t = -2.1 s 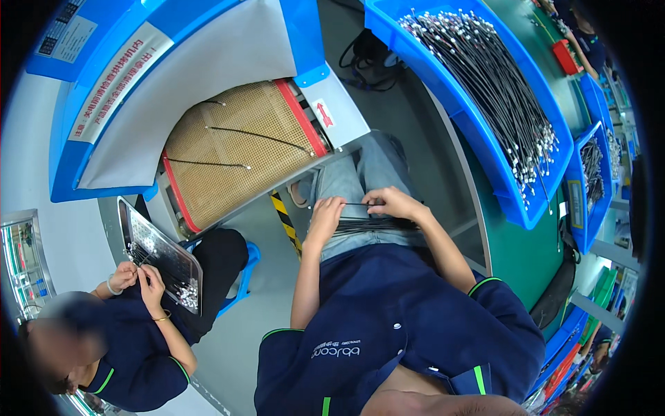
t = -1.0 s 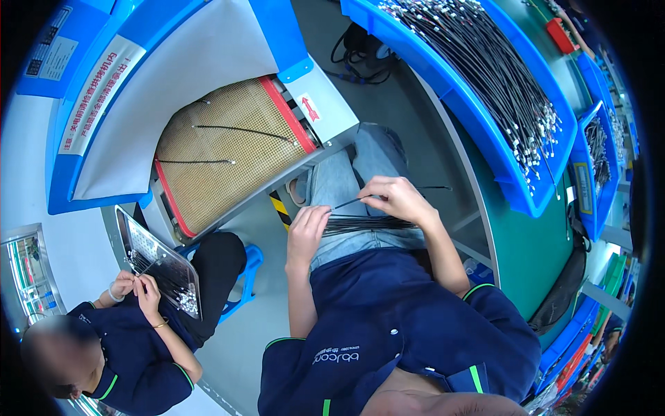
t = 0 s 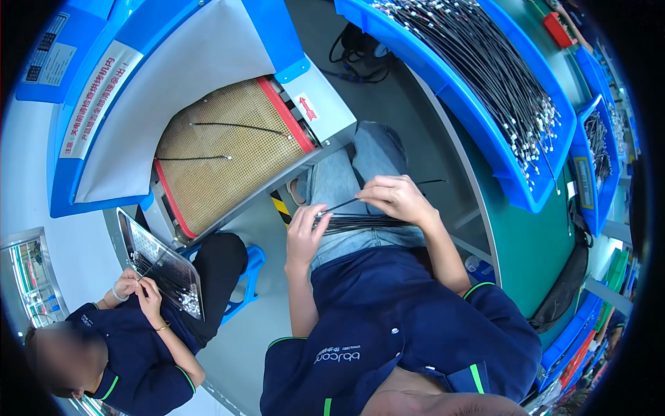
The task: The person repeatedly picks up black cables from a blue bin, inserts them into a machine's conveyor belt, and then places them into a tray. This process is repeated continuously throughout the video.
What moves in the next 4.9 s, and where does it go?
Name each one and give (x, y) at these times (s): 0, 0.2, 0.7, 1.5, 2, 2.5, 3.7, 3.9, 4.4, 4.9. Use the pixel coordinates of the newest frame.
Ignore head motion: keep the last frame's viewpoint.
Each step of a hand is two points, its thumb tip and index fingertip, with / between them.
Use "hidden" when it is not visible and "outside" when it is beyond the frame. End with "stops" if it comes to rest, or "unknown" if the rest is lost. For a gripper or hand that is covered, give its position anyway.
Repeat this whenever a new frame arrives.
black cable with metal ends: (380, 190) (379, 191) (373, 194) (361, 189) (335, 192) (318, 191) (315, 196) (314, 196) (312, 198) (251, 158)
left hand: (329, 215)/(324, 205) (326, 216)/(325, 210) (326, 214)/(325, 209) (309, 204)/(300, 193) (310, 201)/(310, 193) (283, 207)/(283, 199) (279, 209)/(280, 201) (284, 205)/(285, 199) (301, 200)/(301, 194) (354, 222)/(352, 210)
right hand: (365, 201)/(361, 196) (366, 201)/(360, 196) (364, 202)/(359, 198) (373, 193)/(370, 187) (364, 194)/(365, 190) (377, 183)/(375, 176) (381, 194)/(382, 181) (391, 188)/(392, 173) (357, 197)/(361, 189) (303, 159)/(308, 154)

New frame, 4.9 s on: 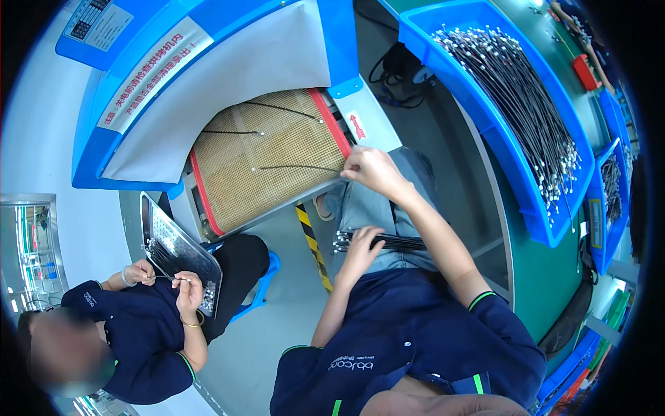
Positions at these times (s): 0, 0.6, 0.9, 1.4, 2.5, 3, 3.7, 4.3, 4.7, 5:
black cable with metal ends: (303, 166) (281, 148) (310, 132) stops
black cable with metal ends: hidden hidden hidden (403, 216) (434, 210) (421, 215) (397, 208) (387, 211) (378, 216) (379, 219)
left hand: (382, 242)/(381, 230) (384, 246)/(386, 237) (381, 245)/(383, 240) (355, 233)/(351, 225) (372, 226)/(370, 221) (363, 228)/(364, 223) (317, 228)/(315, 225) (300, 231)/(299, 227) (290, 234)/(289, 231) (289, 235)/(288, 232)
right hand: (346, 175)/(351, 171) (317, 158)/(322, 155) (364, 194)/(366, 189) (413, 219)/(409, 213) (387, 226)/(387, 220) (390, 222)/(388, 217) (430, 209)/(430, 203) (434, 206)/(434, 200) (430, 213)/(431, 208) (431, 216)/(431, 211)

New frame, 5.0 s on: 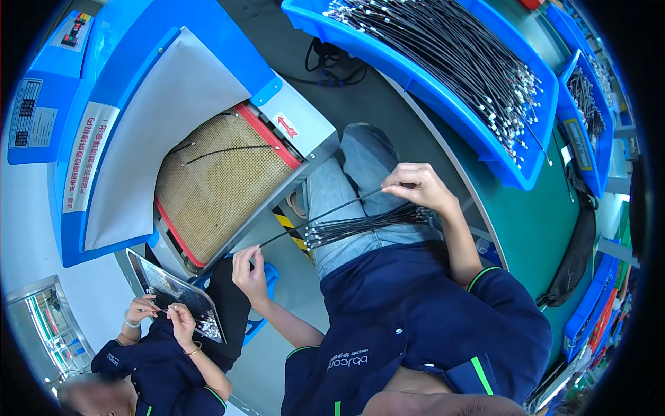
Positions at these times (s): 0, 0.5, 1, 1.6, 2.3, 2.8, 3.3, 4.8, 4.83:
black cable with metal ends: (320, 215) (321, 218) (270, 202) (220, 176) (217, 165) stops
black cable with metal ends: hidden hidden hidden hidden hidden (363, 212) (387, 190) (376, 196) (373, 195)
left hand: (257, 250)/(254, 247) (256, 249)/(254, 245) (232, 216)/(229, 214) (198, 187)/(195, 184) (308, 220)/(305, 210) (317, 226)/(315, 217) (332, 221)/(329, 215) (324, 222)/(322, 218) (321, 222)/(319, 219)
right hand: (386, 191)/(385, 186) (387, 197)/(388, 193) (356, 184)/(357, 180) (291, 163)/(290, 156) (371, 221)/(372, 215) (374, 214)/(374, 209) (347, 218)/(342, 208) (351, 212)/(346, 206) (353, 209)/(348, 203)

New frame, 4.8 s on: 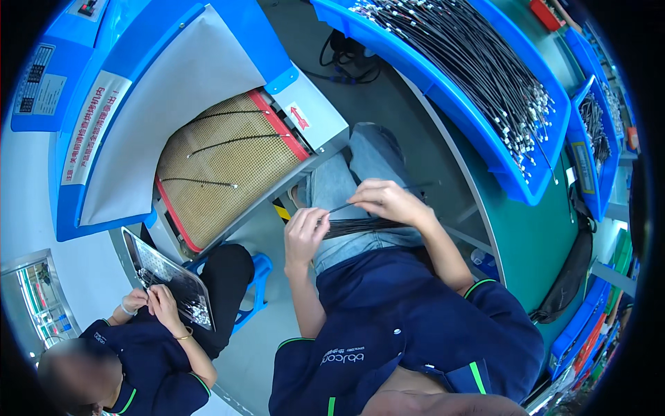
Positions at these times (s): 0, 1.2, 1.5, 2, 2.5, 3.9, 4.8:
black cable with metal ends: (379, 194) (379, 194) (367, 194) (338, 195) (337, 198) (333, 207) (238, 147)
left hand: (324, 217)/(323, 213) (318, 223)/(317, 218) (307, 222)/(304, 219) (270, 231)/(267, 230) (266, 235)/(264, 233) unknown
right hand: (359, 207)/(354, 200) (361, 209)/(357, 204) (373, 199)/(371, 192) (399, 178)/(398, 170) (401, 187)/(401, 183) (400, 199)/(400, 194) (302, 158)/(303, 150)

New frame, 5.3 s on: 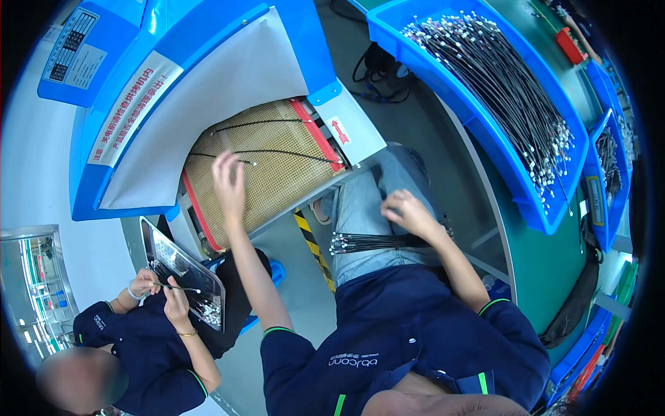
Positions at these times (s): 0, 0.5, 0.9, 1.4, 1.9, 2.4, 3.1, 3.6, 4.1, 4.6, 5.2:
black cable with metal ends: hidden hidden (398, 234) (400, 225) (407, 219) (413, 214) (412, 215) (412, 216) (410, 220) (394, 219) (379, 215)
left hand: (243, 165)/(240, 157) (338, 231)/(337, 224) (342, 239)/(342, 231) (346, 241)/(340, 237) (356, 234)/(352, 230) (357, 234)/(356, 226) (355, 232)/(353, 228) (355, 235)/(355, 230) (351, 235)/(351, 230) (339, 235)/(338, 231) (310, 238)/(308, 235)
right hand: (385, 214)/(385, 208) (397, 241)/(398, 235) (405, 236)/(404, 231) (414, 227)/(414, 223) (409, 224)/(407, 218) (410, 220)/(408, 215) (411, 221)/(409, 215) (410, 222)/(409, 217) (410, 226)/(407, 221) (420, 221)/(415, 212) (429, 212)/(427, 205)

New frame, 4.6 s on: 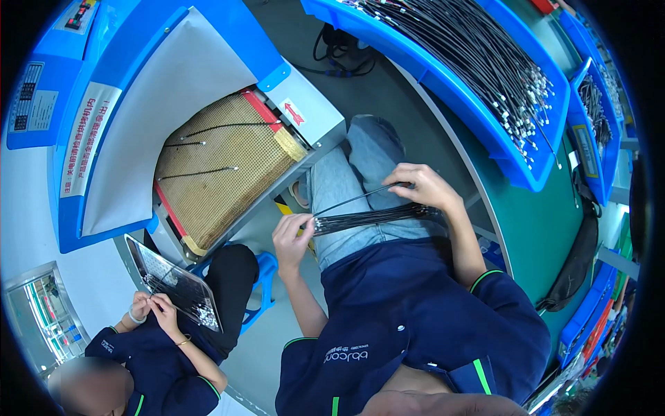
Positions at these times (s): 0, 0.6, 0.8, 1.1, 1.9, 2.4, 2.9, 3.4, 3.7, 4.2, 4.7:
black cable with metal ends: (364, 194) (348, 193) (342, 196) (339, 198) (337, 200) (313, 193) (238, 156) (237, 147) stops
left hand: (311, 220)/(308, 217) (283, 227)/(280, 225) (279, 229)/(277, 227) (276, 231)/(273, 230) (275, 233)/(271, 231) (258, 217)/(254, 215) (202, 163)/(200, 162) (199, 154)/(193, 150) (211, 169)/(204, 160) (318, 222)/(312, 210) (316, 222)/(314, 212)
right hand: (392, 192)/(386, 184) (401, 182)/(398, 175) (399, 180)/(398, 174) (398, 182)/(399, 176) (397, 186)/(401, 181) (382, 181)/(386, 176) (308, 161)/(310, 155) (293, 151)/(294, 143) (338, 183)/(337, 174) (372, 216)/(372, 210) (376, 203)/(378, 199)

